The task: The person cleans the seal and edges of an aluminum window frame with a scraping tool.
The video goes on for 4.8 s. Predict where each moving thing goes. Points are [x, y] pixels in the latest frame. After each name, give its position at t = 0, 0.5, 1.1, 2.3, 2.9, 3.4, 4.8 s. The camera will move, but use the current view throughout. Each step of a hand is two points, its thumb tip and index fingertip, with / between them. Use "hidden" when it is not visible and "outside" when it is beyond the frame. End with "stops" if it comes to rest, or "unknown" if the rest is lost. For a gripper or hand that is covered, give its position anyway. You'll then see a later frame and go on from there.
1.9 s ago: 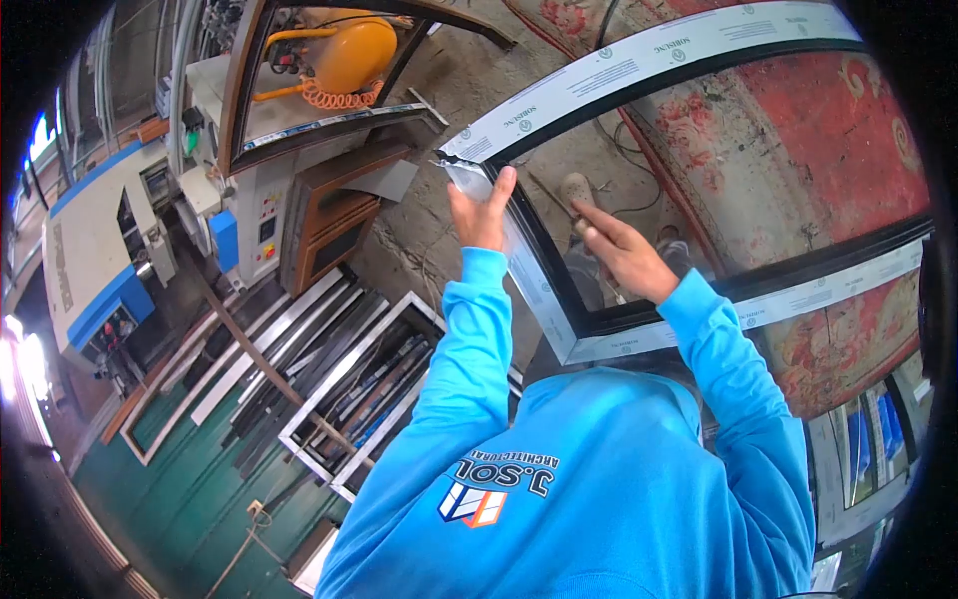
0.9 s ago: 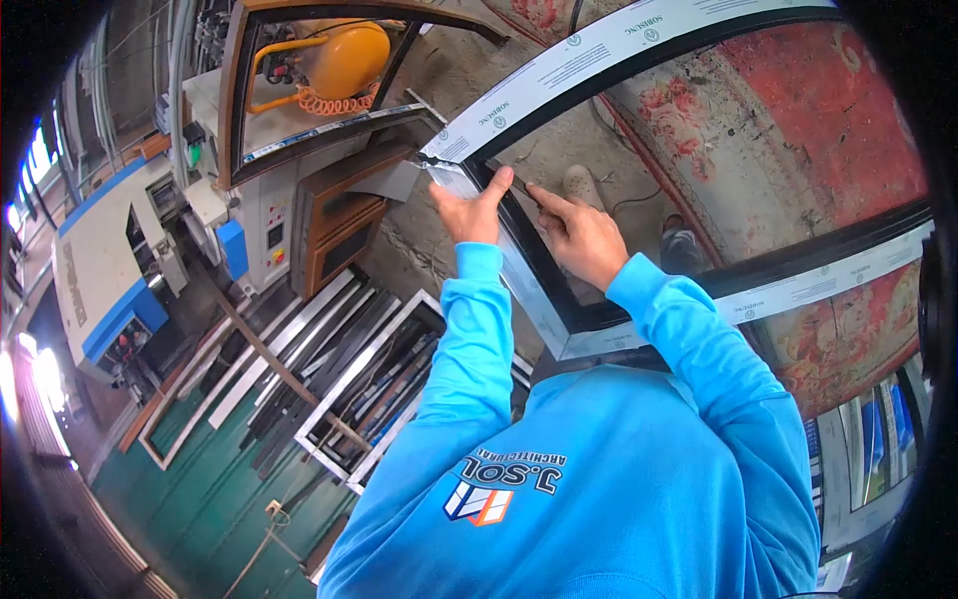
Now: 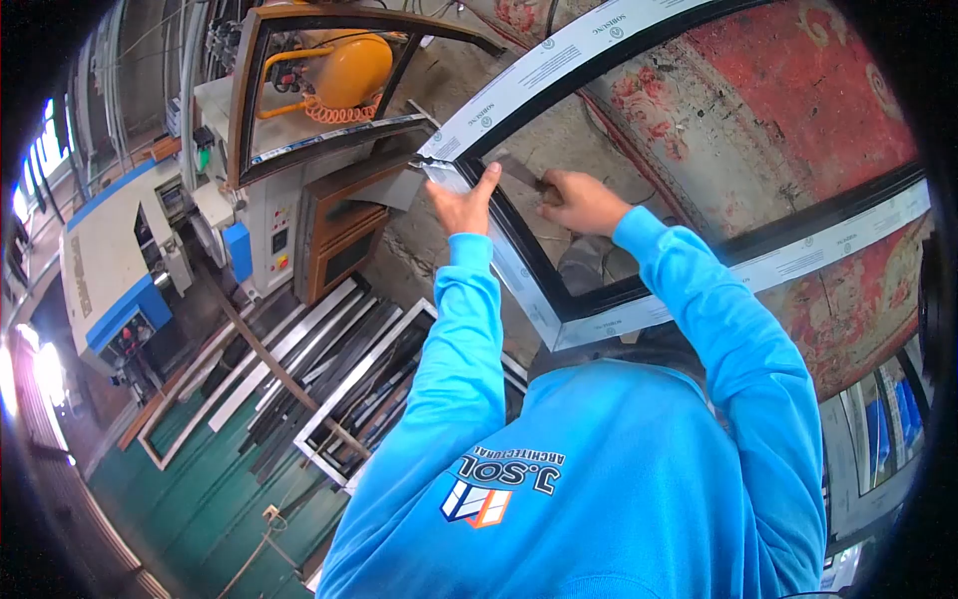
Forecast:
aluminum window frame with white protective film: [681, 150] [669, 150] [671, 145] [663, 151] stops
wooden-handled scraper: [536, 183] [522, 149] [531, 161] [541, 174] [554, 184] [522, 186] [508, 204]
left hand: [495, 165]/[447, 165] [495, 171]/[452, 167] [495, 171]/[452, 166] [475, 175]/[448, 170] [486, 164]/[448, 167] [490, 173]/[460, 157] [485, 166]/[464, 169]
right hand: [546, 210]/[545, 189] [554, 157]/[537, 142] [552, 170]/[539, 158] [571, 201]/[551, 171] [579, 225]/[570, 174] [556, 229]/[538, 175] [522, 239]/[511, 195]

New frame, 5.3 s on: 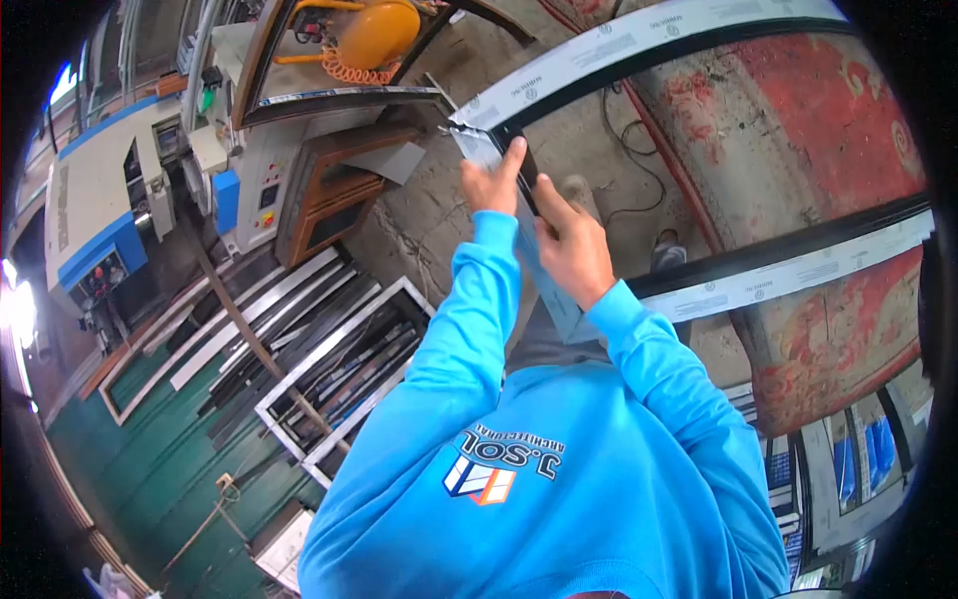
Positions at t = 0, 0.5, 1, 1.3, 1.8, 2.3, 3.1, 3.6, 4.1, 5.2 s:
aluminum window frame with white protective film: [707, 157] [703, 162] [709, 194] [694, 169] [684, 151] [696, 157] [682, 171] [672, 161] [683, 151] [689, 159]
wooden-handled scraper: [534, 195] [552, 206] [553, 201] [558, 188] [564, 187] [555, 184] [553, 179] [543, 174] [549, 167] [536, 162]
left hand: [520, 142]/[492, 147] [491, 152]/[478, 144] [566, 97]/[554, 73] [588, 84]/[594, 96] [596, 87]/[586, 98] [598, 89]/[587, 94] [594, 82]/[593, 92] [576, 91]/[576, 96] [582, 82]/[573, 88] [588, 76]/[576, 79]
right hand: [543, 227]/[545, 182] [562, 244]/[570, 202] [563, 251]/[568, 204] [568, 238]/[571, 193] [572, 233]/[576, 188] [554, 227]/[563, 188] [557, 232]/[562, 183] [542, 221]/[552, 173] [550, 209]/[560, 168] [534, 200]/[545, 167]

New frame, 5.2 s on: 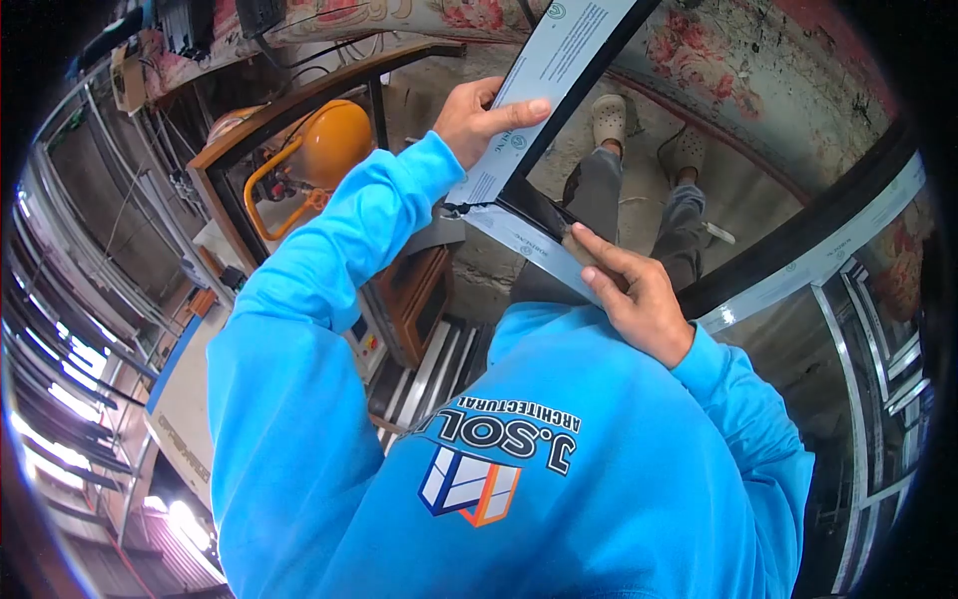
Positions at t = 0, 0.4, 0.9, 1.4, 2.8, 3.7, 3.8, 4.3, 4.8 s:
aluminum window frame with white protective film: [718, 138] [717, 147] [725, 142] [738, 126] [787, 179] [702, 197] [689, 163] [671, 175] [647, 173]
wooden-handled scraper: [567, 234] [574, 226] [573, 241] [690, 261] [769, 386] [709, 298] [697, 285] [675, 277] [671, 270]
left hand: [548, 112]/[536, 104] [548, 107]/[531, 98] [546, 111]/[535, 97] [467, 76]/[521, 124] [663, 340]/[653, 300] [659, 337]/[647, 304] [650, 328]/[642, 302] [602, 271]/[583, 248] [598, 263]/[590, 243]
right hand: [590, 276]/[578, 232] [597, 258]/[582, 217] [609, 259]/[583, 226] [684, 308]/[696, 261] [763, 412]/[770, 400] [719, 329]/[719, 280] [720, 301]/[700, 259] [692, 276]/[673, 260] [689, 259]/[665, 257]

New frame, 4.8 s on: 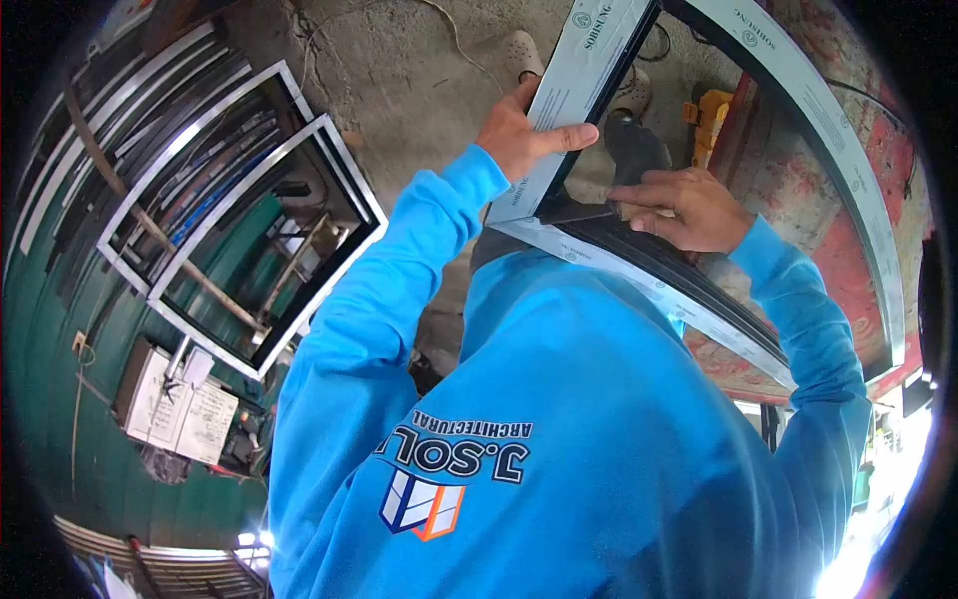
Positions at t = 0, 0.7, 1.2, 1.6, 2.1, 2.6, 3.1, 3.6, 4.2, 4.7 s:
aluminum window frame with white protective film: [726, 183] [720, 186] [730, 191] [740, 194] [735, 194] [739, 199] [739, 194] [710, 186] [702, 174] [705, 183]
wooden-handled scraper: [611, 210] [603, 230] [604, 211] [628, 212] [609, 227] [609, 228] [631, 212] [604, 197] [589, 212] [590, 201]
left hand: [597, 139]/[571, 104] [597, 136]/[571, 104] [599, 137]/[568, 98] [597, 138]/[568, 100] [598, 137]/[570, 100] [596, 136]/[571, 100] [596, 140]/[565, 102] [566, 135]/[550, 113] [559, 128]/[543, 109] [556, 126]/[542, 105]
right hand: [641, 227]/[617, 196] [622, 260]/[611, 225] [629, 230]/[610, 204] [651, 228]/[638, 199] [624, 245]/[615, 211] [624, 248]/[615, 217] [648, 232]/[643, 202] [618, 210]/[605, 188] [602, 224]/[597, 201] [601, 211]/[592, 193]

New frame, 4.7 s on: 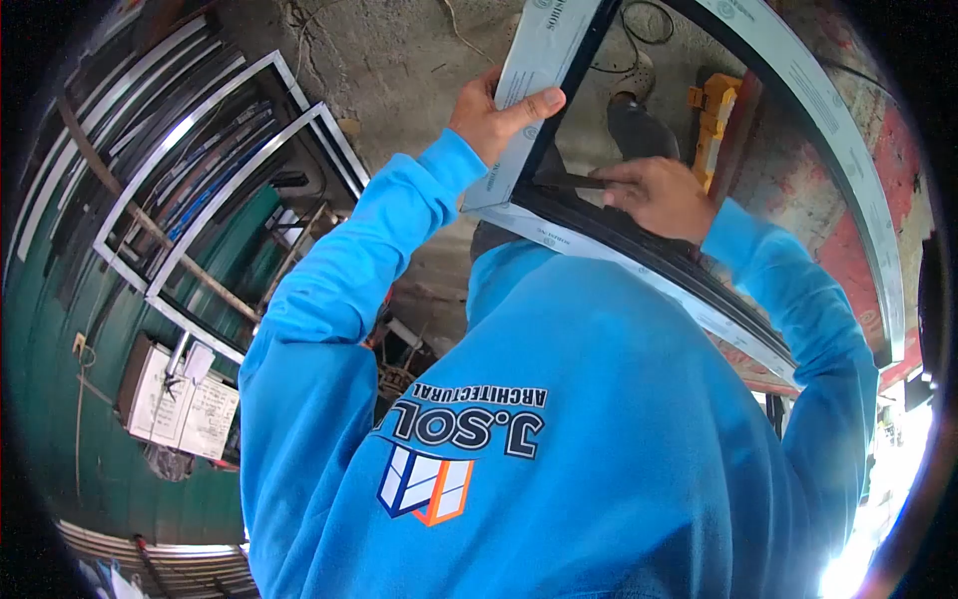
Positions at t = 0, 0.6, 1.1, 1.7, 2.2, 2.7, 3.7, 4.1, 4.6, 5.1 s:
wooden-handled scraper: [596, 183] [609, 154] [578, 148] [632, 145] [650, 178] [662, 183] [604, 218] [598, 197] [594, 213] [597, 219]
left hand: [561, 102]/[544, 82] [560, 102]/[542, 79] [562, 102]/[542, 80] [485, 69]/[555, 104] [478, 86]/[483, 92] [462, 84]/[462, 69] [550, 116]/[551, 105] [555, 119]/[537, 103] stops
right hand: [608, 193]/[598, 175] [635, 159]/[623, 140] [596, 155]/[589, 140] [651, 161]/[641, 138] [665, 211]/[655, 176] [677, 224]/[662, 170] [639, 252]/[610, 211] [640, 230]/[604, 197] [630, 246]/[603, 207] [631, 256]/[607, 216]

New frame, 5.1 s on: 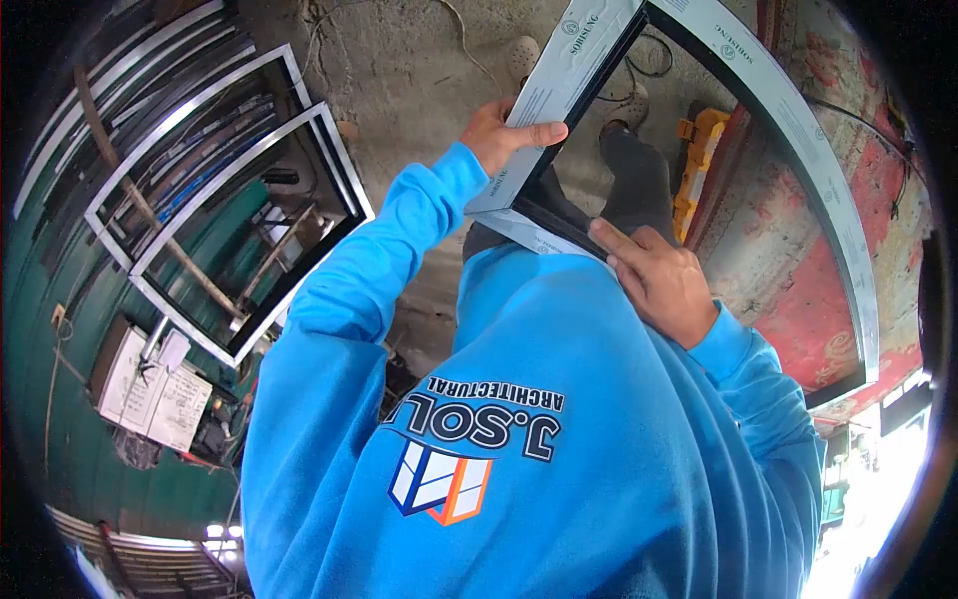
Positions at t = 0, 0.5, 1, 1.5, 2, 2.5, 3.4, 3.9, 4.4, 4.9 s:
aluminum window frame with white protective film: [700, 187] [698, 187] [707, 185] [721, 180] [715, 186] [704, 181] [716, 198] [698, 193] [692, 199] [692, 217]
wooden-handled scraper: [590, 229] [588, 225] [595, 217] [609, 215] [597, 225] [593, 218] [592, 225] [587, 218] [588, 214] [585, 221]
left hand: [561, 134]/[546, 121] [565, 133]/[545, 117] [554, 127]/[536, 119] [568, 116]/[545, 108] [567, 116]/[573, 106] [560, 112]/[560, 104] [556, 106]/[556, 102] [559, 105]/[572, 104] [554, 98]/[553, 98] [556, 99]/[555, 101]
right hand: [618, 265]/[599, 226] [614, 258]/[596, 222] [619, 246]/[601, 214] [633, 250]/[615, 214] [620, 265]/[604, 225] [613, 248]/[599, 216] [609, 252]/[597, 218] [605, 249]/[593, 220] [603, 240]/[594, 212] [606, 239]/[589, 213]

